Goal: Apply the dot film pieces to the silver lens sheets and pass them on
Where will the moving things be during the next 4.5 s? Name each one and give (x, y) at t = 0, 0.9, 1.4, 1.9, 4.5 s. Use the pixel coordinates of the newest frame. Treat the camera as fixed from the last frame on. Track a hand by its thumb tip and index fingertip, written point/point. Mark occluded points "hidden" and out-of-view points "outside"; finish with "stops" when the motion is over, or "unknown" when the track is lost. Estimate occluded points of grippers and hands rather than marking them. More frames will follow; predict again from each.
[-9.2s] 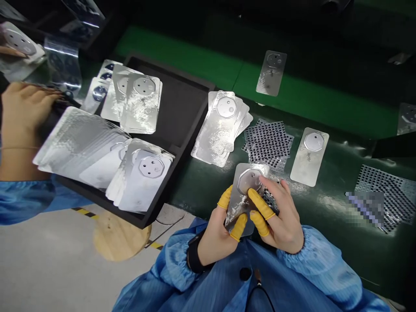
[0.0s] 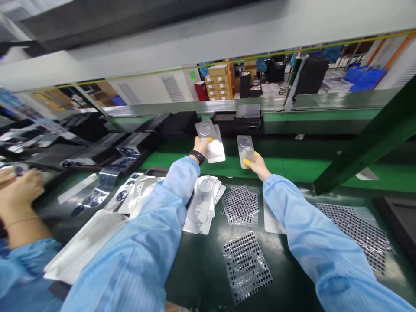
silver lens sheet: (212, 144) (287, 239) (351, 299) outside hidden
silver lens sheet: (246, 151) (288, 244) (352, 305) outside hidden
right hand: (241, 159)/(244, 153) (296, 270)/(289, 248) outside/(332, 244) outside unknown

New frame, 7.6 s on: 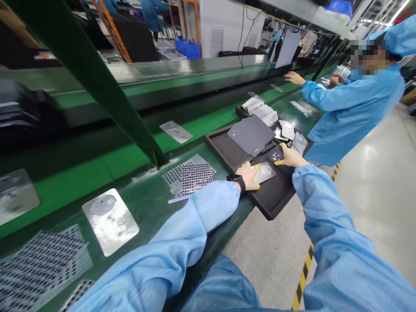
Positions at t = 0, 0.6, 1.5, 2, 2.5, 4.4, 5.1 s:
black dot film sheet: (78, 296) (78, 296) (78, 296) (78, 296) (78, 296) (78, 296) outside
silver lens sheet: (263, 173) (257, 159) hidden hidden hidden hidden hidden
silver lens sheet: (16, 195) (16, 195) (16, 195) outside outside hidden outside
left hand: (256, 188)/(255, 171) (251, 173)/(251, 170) (203, 182)/(206, 183) outside outside unknown

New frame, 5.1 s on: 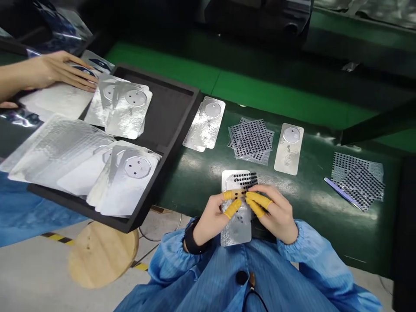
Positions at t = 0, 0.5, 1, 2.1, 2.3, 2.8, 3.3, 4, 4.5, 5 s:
black dot film sheet: (246, 195) (248, 196) (253, 189) (255, 182) (255, 182) (255, 182) (255, 182) (250, 188) (246, 192) (256, 180)
silver lens sheet: (235, 208) (237, 207) (222, 197) (227, 200) (230, 198) (229, 197) (192, 183) (231, 204) (218, 192) (223, 194)
left hand: (246, 201)/(249, 200) (238, 202)/(248, 198) (227, 192)/(230, 181) (238, 204)/(237, 188) (236, 204)/(236, 184) (236, 205)/(236, 188) (199, 182)/(189, 162) (237, 197)/(245, 190) (224, 189)/(225, 177) (230, 197)/(222, 169)
right hand: (251, 201)/(244, 199) (248, 196)/(240, 190) (252, 189)/(246, 186) (242, 206)/(236, 199) (243, 208)/(237, 199) (242, 210)/(235, 196) (247, 196)/(246, 179) (248, 193)/(240, 192) (249, 179)/(246, 181) (231, 198)/(226, 194)

